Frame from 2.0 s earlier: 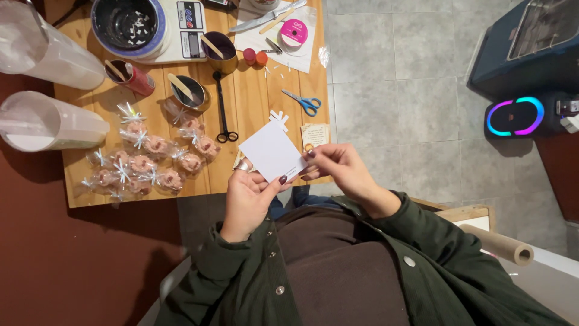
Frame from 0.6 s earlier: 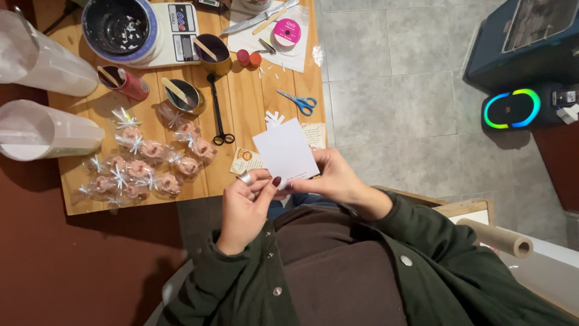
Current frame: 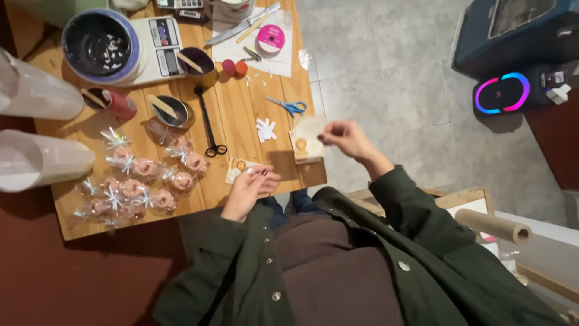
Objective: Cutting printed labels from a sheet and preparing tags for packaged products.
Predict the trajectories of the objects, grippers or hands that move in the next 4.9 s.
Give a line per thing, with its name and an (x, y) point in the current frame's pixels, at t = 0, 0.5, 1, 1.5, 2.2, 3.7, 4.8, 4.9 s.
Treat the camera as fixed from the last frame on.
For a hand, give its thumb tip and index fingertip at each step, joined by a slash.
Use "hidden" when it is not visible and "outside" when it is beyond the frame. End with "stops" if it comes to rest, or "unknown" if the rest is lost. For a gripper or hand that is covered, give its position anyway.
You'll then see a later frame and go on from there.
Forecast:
printed lion card with white back: (308, 137) (321, 117) stops
printed lion cards with white backs: (241, 169) (256, 168) (250, 180) (247, 174) (199, 181) (244, 140) stops
white-backed card: hidden hidden hidden hidden (302, 141) (274, 148) (313, 158) (330, 162)
left hand: (266, 174)/(274, 169) (264, 184)/(248, 156) (259, 180)/(245, 167) (248, 177)/(246, 175) (216, 180)/(233, 165) (270, 163)/(268, 155) (300, 153)/(299, 146) (310, 158)/(310, 153)
right hand: (322, 135)/(320, 135) (299, 156)/(300, 155) (282, 174)/(284, 170) (278, 159)/(278, 159) (297, 139)/(285, 135) (282, 161)/(284, 154) (351, 181)/(352, 172) (339, 170)/(342, 161)

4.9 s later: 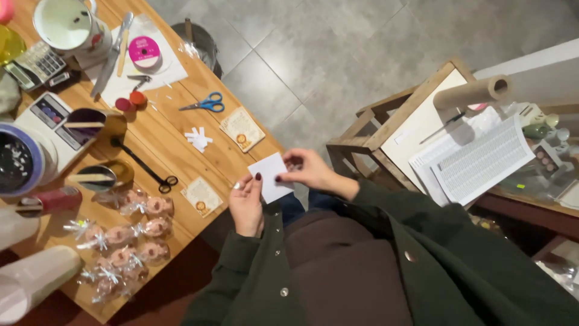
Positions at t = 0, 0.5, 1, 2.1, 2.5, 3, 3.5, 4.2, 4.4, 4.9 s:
white-backed card: (271, 177) (249, 189) (224, 166) (211, 162) stops
blue-handled scissors: (205, 104) (205, 104) (205, 104) (205, 104) (205, 104) (197, 106) (345, 125) (481, 155) (485, 155) outside
sheet of printed labels: (482, 160) (482, 160) (482, 160) (482, 160) (482, 160) (482, 160) (482, 160) (480, 147) (484, 147) outside
left hand: (256, 181)/(255, 176) (239, 193)/(234, 186) (214, 166)/(206, 164) (216, 222)/(238, 228) (195, 255)/(218, 241) (200, 221)/(219, 220) (280, 176)/(285, 182) (411, 157)/(407, 150) (413, 155)/(409, 154) (502, 164)/(533, 144)
right hand: (284, 179)/(284, 167) (283, 156)/(277, 164) (348, 166)/(345, 169) (371, 153)/(376, 155) (251, 145)/(252, 143) (211, 106)/(211, 103) (348, 135)/(356, 131) (478, 157)/(479, 159) (479, 157)/(481, 160) outside

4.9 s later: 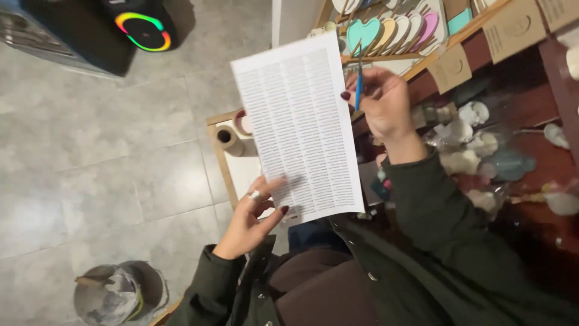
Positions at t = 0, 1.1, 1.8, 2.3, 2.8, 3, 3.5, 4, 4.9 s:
blue-handled scissors: (359, 81) outside outside outside outside outside outside outside outside
sheet of printed labels: (299, 129) outside outside outside outside (36, 297) outside outside outside
left hand: (279, 207)/(275, 178) outside outside outside outside outside outside outside outside
right hand: (346, 96)/(356, 84) outside outside outside outside outside outside outside outside

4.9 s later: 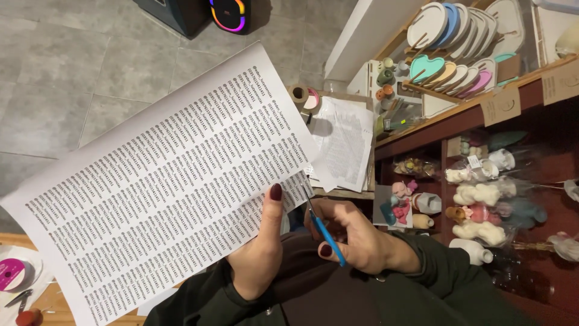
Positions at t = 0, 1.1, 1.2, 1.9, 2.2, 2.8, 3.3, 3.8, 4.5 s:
blue-handled scissors: (320, 225) (320, 221) (319, 219) (317, 219) (322, 218) (332, 204) (371, 183) (350, 187) (322, 182)
sheet of printed labels: (167, 186) (175, 187) (173, 187) (185, 188) (213, 170) (243, 155) (372, 113) (347, 146) (347, 146)
small printed label: hidden hidden hidden hidden hidden hidden hidden (351, 174) (294, 177)
left hand: (276, 197)/(269, 183) (281, 200)/(278, 188) (281, 199)/(278, 188) (279, 196)/(275, 184) (283, 194)/(278, 175) (289, 173)/(295, 156) (381, 148)/(383, 148) (348, 169)/(351, 178) (288, 178)/(291, 173)
right hand: (323, 251)/(315, 234) (318, 244)/(315, 236) (317, 242)/(315, 235) (317, 238)/(318, 242) (325, 240)/(317, 237) (340, 223)/(321, 217) (368, 183)/(355, 178) (357, 189)/(341, 196) (317, 188)/(317, 188)

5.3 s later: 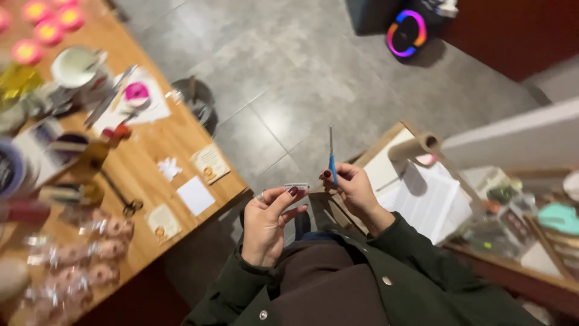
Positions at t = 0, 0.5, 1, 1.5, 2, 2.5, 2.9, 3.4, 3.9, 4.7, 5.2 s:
blue-handled scissors: (332, 163) (342, 179) (222, 169) (110, 190) (86, 186) (83, 181) (81, 181) (85, 182) (89, 182) (96, 185) (98, 185)
small printed label: (297, 187) (219, 202) (196, 196) (171, 205) (141, 189) (144, 186) (146, 187) (147, 187) (142, 185) (135, 185) (137, 186)
left hand: (290, 193)/(294, 189) (213, 209)/(217, 206) (188, 201)/(192, 200) (171, 213)/(173, 213) (138, 196)/(138, 196) (141, 192)/(142, 191) (142, 194)/(144, 192) (144, 194)/(144, 192) (139, 192)/(138, 192) stops
right hand: (330, 173)/(326, 174) (347, 183)/(354, 186) (266, 180)/(264, 173) (183, 206)/(190, 202) (168, 213)/(173, 213) (159, 214)/(174, 208) (158, 213)/(174, 209) (161, 214)/(176, 211) (164, 213)/(180, 211) (171, 214)/(181, 213) (172, 214)/(183, 212)

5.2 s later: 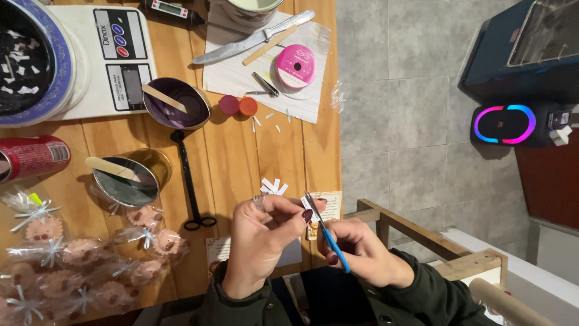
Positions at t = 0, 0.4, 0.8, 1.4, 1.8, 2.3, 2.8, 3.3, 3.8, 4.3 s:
blue-handled scissors: (327, 234) (321, 224) (288, 185) (300, 161) (294, 189) hidden hidden hidden hidden hidden
small printed label: (308, 208) (302, 203) (274, 200) (271, 216) (287, 237) (323, 297) outside outside outside outside
left hand: (303, 216)/(305, 217) (298, 211)/(295, 212) (270, 208)/(267, 208) (266, 225)/(266, 225) (275, 247)/(280, 243) (312, 317)/(314, 300) outside outside outside outside/(281, 322)
right hand: (328, 259)/(335, 257) (324, 245)/(329, 247) (301, 199)/(303, 207) (313, 159)/(322, 154) (316, 171)/(312, 166) (351, 311)/(346, 300) outside outside (341, 323)/outside (262, 151)/(268, 147)

